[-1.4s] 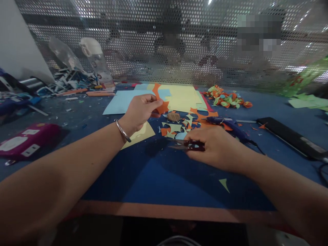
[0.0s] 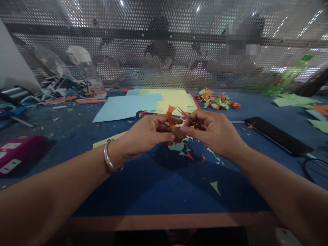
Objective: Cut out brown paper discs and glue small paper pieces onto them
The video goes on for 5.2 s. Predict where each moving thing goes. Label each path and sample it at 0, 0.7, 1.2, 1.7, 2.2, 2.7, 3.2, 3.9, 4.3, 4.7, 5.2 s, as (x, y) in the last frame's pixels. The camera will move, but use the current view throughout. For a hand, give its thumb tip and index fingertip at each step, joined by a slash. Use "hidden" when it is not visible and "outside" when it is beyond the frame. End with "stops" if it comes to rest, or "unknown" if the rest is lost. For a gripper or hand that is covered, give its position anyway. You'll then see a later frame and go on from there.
dark-handled scissors: (192, 121) (186, 120) (186, 121) (186, 121) (187, 123) (185, 123) (186, 123) (192, 122) (188, 119) stops
brown paper disc: (178, 133) (172, 121) (174, 123) (175, 124) (174, 124) (174, 124) (174, 124) (176, 132) (170, 122) (175, 126) (175, 126)
orange paper scrap: (171, 116) (156, 109) (158, 109) (158, 109) (161, 108) (160, 107) (162, 108) (175, 112) (172, 103) (183, 108) (188, 110)
left hand: (178, 139)/(185, 127) (175, 123)/(176, 121) (179, 125)/(178, 122) (179, 126)/(179, 125) (177, 127)/(178, 123) (178, 127)/(179, 122) (180, 128)/(177, 120) (183, 135)/(174, 118) (178, 120)/(169, 119) (186, 125)/(177, 128) (184, 126)/(179, 128)
right hand: (180, 129)/(189, 130) (178, 123)/(189, 133) (180, 124)/(192, 136) (182, 124)/(195, 137) (181, 125)/(196, 138) (183, 125)/(193, 139) (182, 123)/(193, 138) (177, 131)/(185, 133) (184, 118)/(190, 133) (179, 125)/(190, 138) (180, 124)/(192, 139)

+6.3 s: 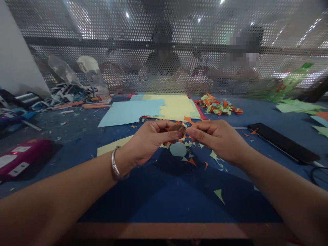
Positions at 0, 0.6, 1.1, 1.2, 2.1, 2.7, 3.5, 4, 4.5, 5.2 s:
dark-handled scissors: (190, 126) (189, 126) (190, 127) (190, 127) (193, 128) (198, 123) (203, 121) (193, 123) (191, 129) (193, 129)
brown paper disc: (178, 131) (178, 130) (176, 129) (176, 129) (178, 138) (181, 133) (179, 133) (178, 131) (179, 134) (179, 136)
left hand: (186, 134)/(183, 134) (185, 135)/(184, 134) (183, 135)/(185, 132) (183, 135)/(185, 130) (187, 142)/(187, 146) (186, 135)/(184, 137) (183, 136)/(183, 138) (181, 135)/(182, 137) (188, 138)/(183, 137) (183, 129)/(183, 140)
right hand: (186, 129)/(198, 144) (186, 130)/(199, 144) (187, 129)/(199, 144) (186, 129)/(200, 144) (182, 136)/(189, 138) (184, 131)/(191, 136) (187, 126)/(199, 135) (190, 123)/(194, 138) (180, 140)/(189, 140) (182, 139)/(190, 141)

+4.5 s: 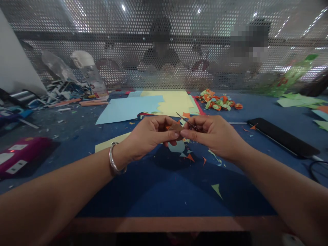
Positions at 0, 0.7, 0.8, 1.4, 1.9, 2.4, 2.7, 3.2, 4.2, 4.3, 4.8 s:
brown paper disc: (176, 130) (176, 132) (177, 132) (175, 123) (177, 124) (176, 124) (175, 124) (177, 127) (175, 130) (175, 130) (176, 126)
left hand: (185, 134)/(181, 133) (181, 125)/(181, 136) (181, 124)/(181, 135) (179, 122)/(177, 123) (180, 124)/(179, 126) (180, 125)/(179, 126) (180, 126)/(177, 130) (182, 130)/(179, 135) (178, 134)/(178, 137) (178, 132)/(178, 135) (182, 127)/(176, 128)
right hand: (178, 136)/(187, 136) (179, 135)/(187, 137) (179, 135)/(188, 136) (188, 117)/(192, 134) (183, 124)/(193, 139) (184, 124)/(193, 140) (187, 119)/(198, 137) (184, 126)/(196, 140) (184, 124)/(202, 138) (186, 121)/(204, 136) (183, 125)/(195, 139)

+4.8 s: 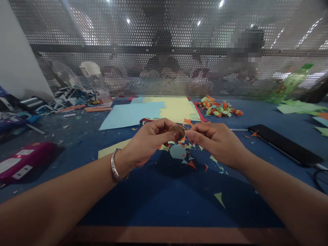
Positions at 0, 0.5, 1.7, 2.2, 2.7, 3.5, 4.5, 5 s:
dark-handled scissors: (191, 128) (190, 130) (191, 127) (189, 128) (189, 128) (193, 134) (203, 152) (200, 150)
brown paper disc: (177, 133) (179, 133) (173, 134) (171, 131) (173, 134) (176, 137) (176, 134) (175, 133)
left hand: (183, 134)/(178, 135) (185, 135)/(179, 135) (177, 134)/(171, 134) (174, 129)/(168, 128) (177, 131)/(172, 131) (182, 136)/(179, 137) (180, 132)/(179, 133) (178, 131)/(177, 133)
right hand: (184, 132)/(197, 146) (184, 133)/(199, 147) (187, 129)/(201, 143) (183, 131)/(199, 143) (183, 130)/(193, 143) (184, 138)/(190, 141) (219, 149)/(218, 146) unknown

